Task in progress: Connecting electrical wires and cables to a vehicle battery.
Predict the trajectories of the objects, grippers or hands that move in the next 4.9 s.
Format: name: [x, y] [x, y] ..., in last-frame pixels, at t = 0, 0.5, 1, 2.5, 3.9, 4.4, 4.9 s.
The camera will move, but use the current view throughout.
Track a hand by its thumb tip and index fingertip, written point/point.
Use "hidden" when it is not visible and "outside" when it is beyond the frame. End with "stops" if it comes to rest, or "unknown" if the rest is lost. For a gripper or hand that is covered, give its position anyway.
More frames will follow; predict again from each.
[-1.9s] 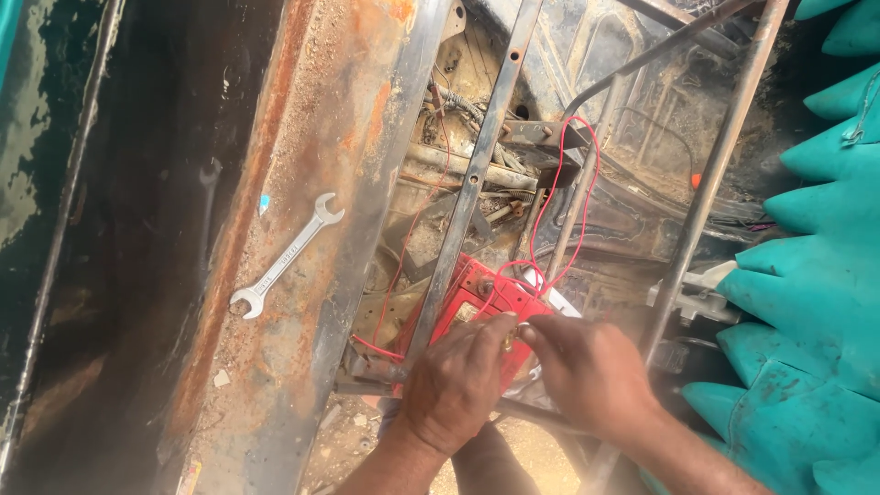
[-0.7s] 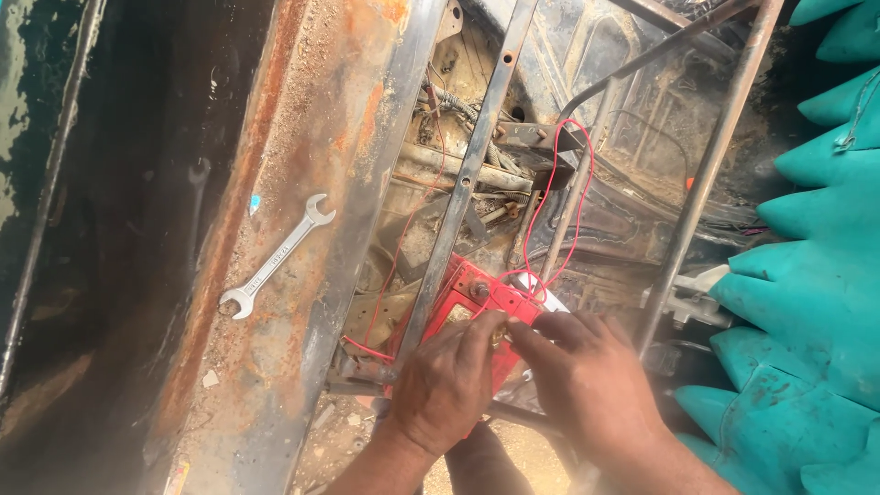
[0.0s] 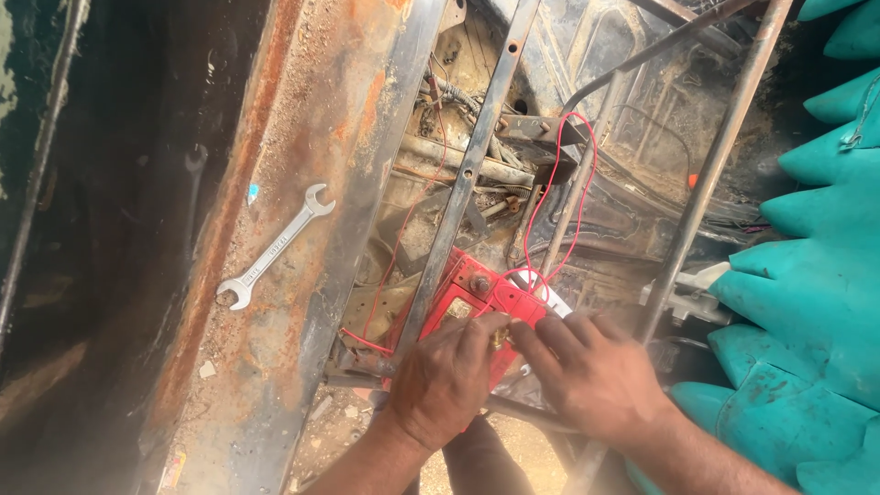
small silver wrench: hidden hidden hidden hidden hidden [547, 334] [550, 306]
thin red wire: [520, 269] [517, 274] [538, 272] [534, 293] [531, 284] [526, 279] [529, 270]
left hand: [489, 344]/[496, 315] [484, 348]/[497, 318] [488, 341]/[494, 308] [500, 354]/[505, 317] [504, 358]/[498, 324] [502, 346]/[490, 330] [494, 345]/[491, 311]
right hand: [516, 390]/[519, 328] [520, 382]/[519, 327] [532, 335]/[526, 331] [528, 343]/[528, 339] [522, 329]/[527, 328] [525, 336]/[542, 332] [514, 325]/[506, 324]

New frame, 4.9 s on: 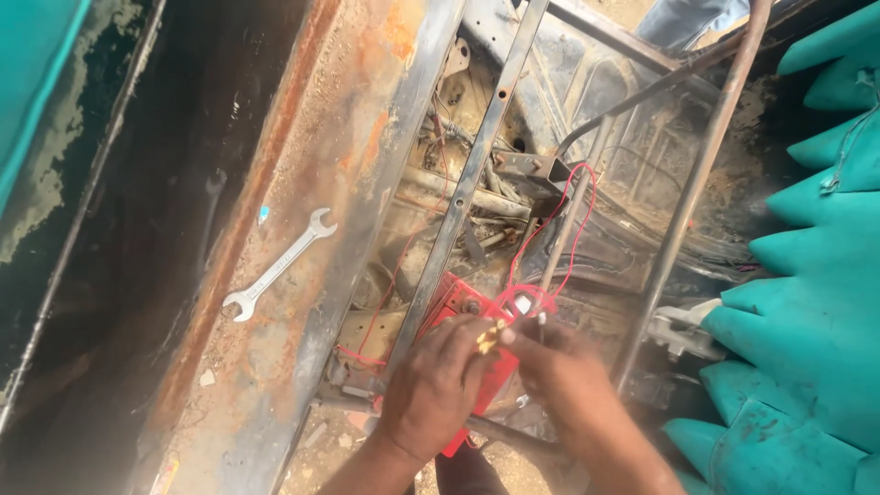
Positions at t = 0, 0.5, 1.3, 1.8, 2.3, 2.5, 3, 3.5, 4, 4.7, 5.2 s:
brass battery terminal clamp: [490, 337] [481, 303] [482, 308] [493, 302] [502, 308] [502, 307] [495, 305] hidden hidden [500, 304] hidden
small silver wrench: [540, 322] [532, 293] [520, 299] [537, 302] [527, 354] [503, 344] [524, 331] [522, 308] [523, 310] [517, 314] [510, 308]
thin red wire: [521, 287] [528, 269] [525, 271] [486, 291] [517, 275] [519, 277] [506, 255] [504, 239] stops
left hand: [486, 353]/[484, 321] [453, 278]/[438, 271] [431, 269]/[441, 274] [469, 305]/[467, 295] [485, 313]/[485, 303] [487, 315]/[484, 304] [490, 317]/[483, 309] [485, 319]/[493, 291] [484, 322]/[500, 289] [488, 321]/[495, 286] [477, 323]/[503, 286]
right hand: [506, 337]/[499, 337] [499, 305]/[500, 310] [497, 306]/[499, 309] [517, 317]/[520, 318] [516, 363]/[526, 349] [501, 346]/[493, 346] [502, 324]/[494, 329] [507, 313]/[506, 323] [525, 318]/[524, 320] [505, 304]/[500, 317] [503, 302]/[503, 327]

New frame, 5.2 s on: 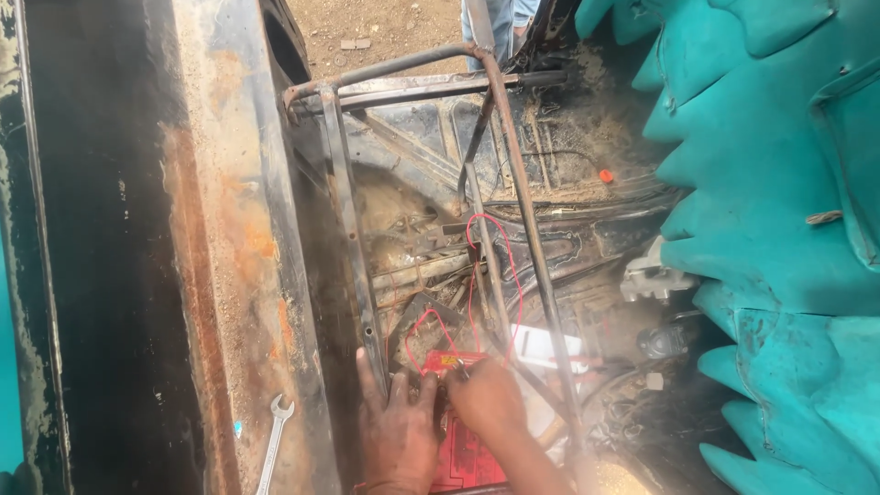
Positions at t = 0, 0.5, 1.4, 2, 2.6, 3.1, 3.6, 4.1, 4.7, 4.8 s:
small silver wrench: [461, 371] [463, 374] [455, 383] [450, 390] hidden hidden [455, 396] hidden hidden hidden
left hand: [431, 410]/[434, 367] [427, 413]/[429, 370] [440, 402]/[422, 370] [432, 405]/[419, 368] [424, 402]/[416, 364] [423, 400]/[418, 373] [436, 397]/[417, 367] [426, 397]/[414, 364] [424, 398]/[413, 371] [426, 397]/[417, 375]
right hand: [449, 373]/[466, 387] [453, 379]/[463, 386] [469, 406]/[457, 389] [471, 407]/[455, 385] [457, 406]/[457, 405] [462, 383]/[460, 381] [474, 424]/[469, 406] [479, 408]/[479, 399] [428, 384]/[431, 375] [453, 385]/[456, 378]

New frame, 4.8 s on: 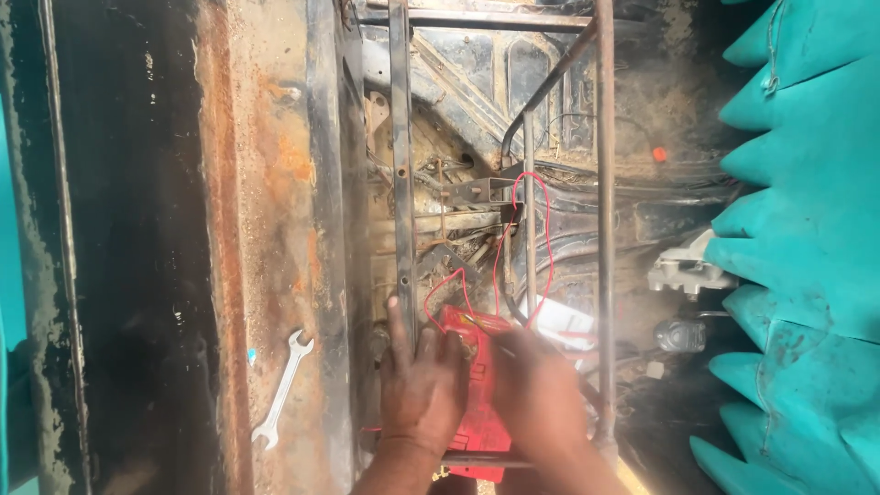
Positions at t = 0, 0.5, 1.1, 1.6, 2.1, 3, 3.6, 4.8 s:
small silver wrench: hidden [492, 363] [488, 361] [493, 345] [491, 363] [492, 362] hidden [492, 363]
left hand: [455, 357]/[448, 332] [469, 357]/[449, 325] [469, 356]/[450, 321] [466, 357]/[449, 323] [469, 355]/[448, 323] [468, 352]/[447, 321] [455, 355]/[447, 311] [465, 360]/[451, 335]
right hand: [490, 352]/[493, 345] [510, 389]/[512, 377] [504, 388]/[505, 376] [512, 365]/[514, 358] [507, 385]/[511, 373] [510, 380]/[511, 373] [453, 344]/[453, 335] [510, 398]/[505, 372]

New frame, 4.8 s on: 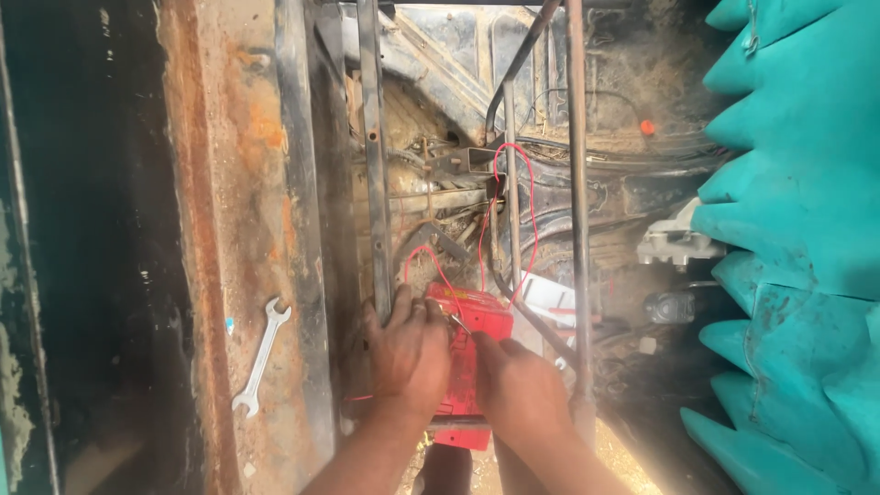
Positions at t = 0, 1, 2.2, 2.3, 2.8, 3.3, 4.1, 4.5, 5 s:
right hand: [483, 362]/[478, 337] [496, 337]/[486, 320] [490, 365]/[478, 333] [480, 357]/[474, 332] [429, 280]/[433, 267] [497, 347]/[484, 325] [488, 361]/[478, 330] [428, 291]/[428, 257] [484, 318]/[477, 297]

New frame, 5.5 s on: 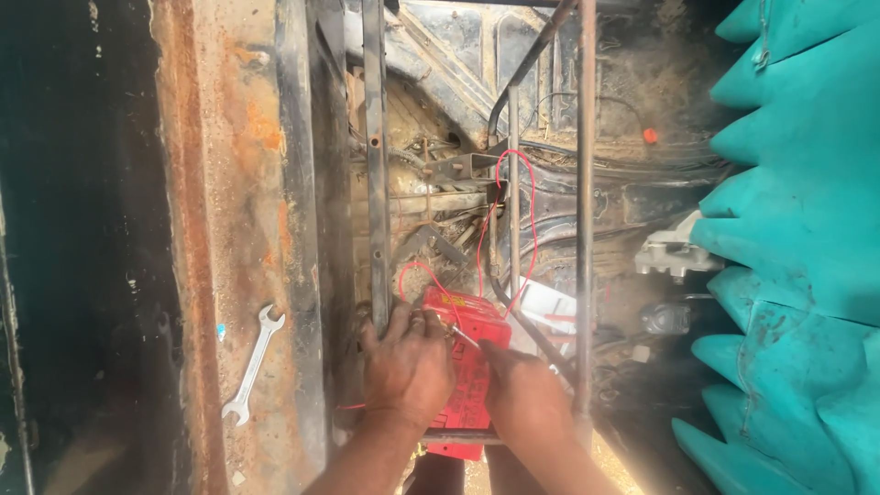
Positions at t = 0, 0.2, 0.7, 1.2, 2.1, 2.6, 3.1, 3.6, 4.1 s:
small silver wrench: [467, 338] [464, 334] hidden hidden hidden hidden [469, 256] [456, 333] [456, 329]
left hand: [439, 344]/[425, 312] [435, 345]/[426, 311] [433, 340]/[431, 309] [427, 349]/[429, 329] [436, 330]/[417, 306] [434, 329]/[419, 315] [445, 338]/[429, 319] stops
right hand: [496, 368]/[480, 344] [493, 376]/[479, 339] [438, 317]/[430, 282] [478, 271]/[474, 263] [431, 235]/[422, 227] [421, 241]/[421, 244] [453, 269]/[458, 260] [474, 356]/[460, 334] [471, 359]/[460, 327]

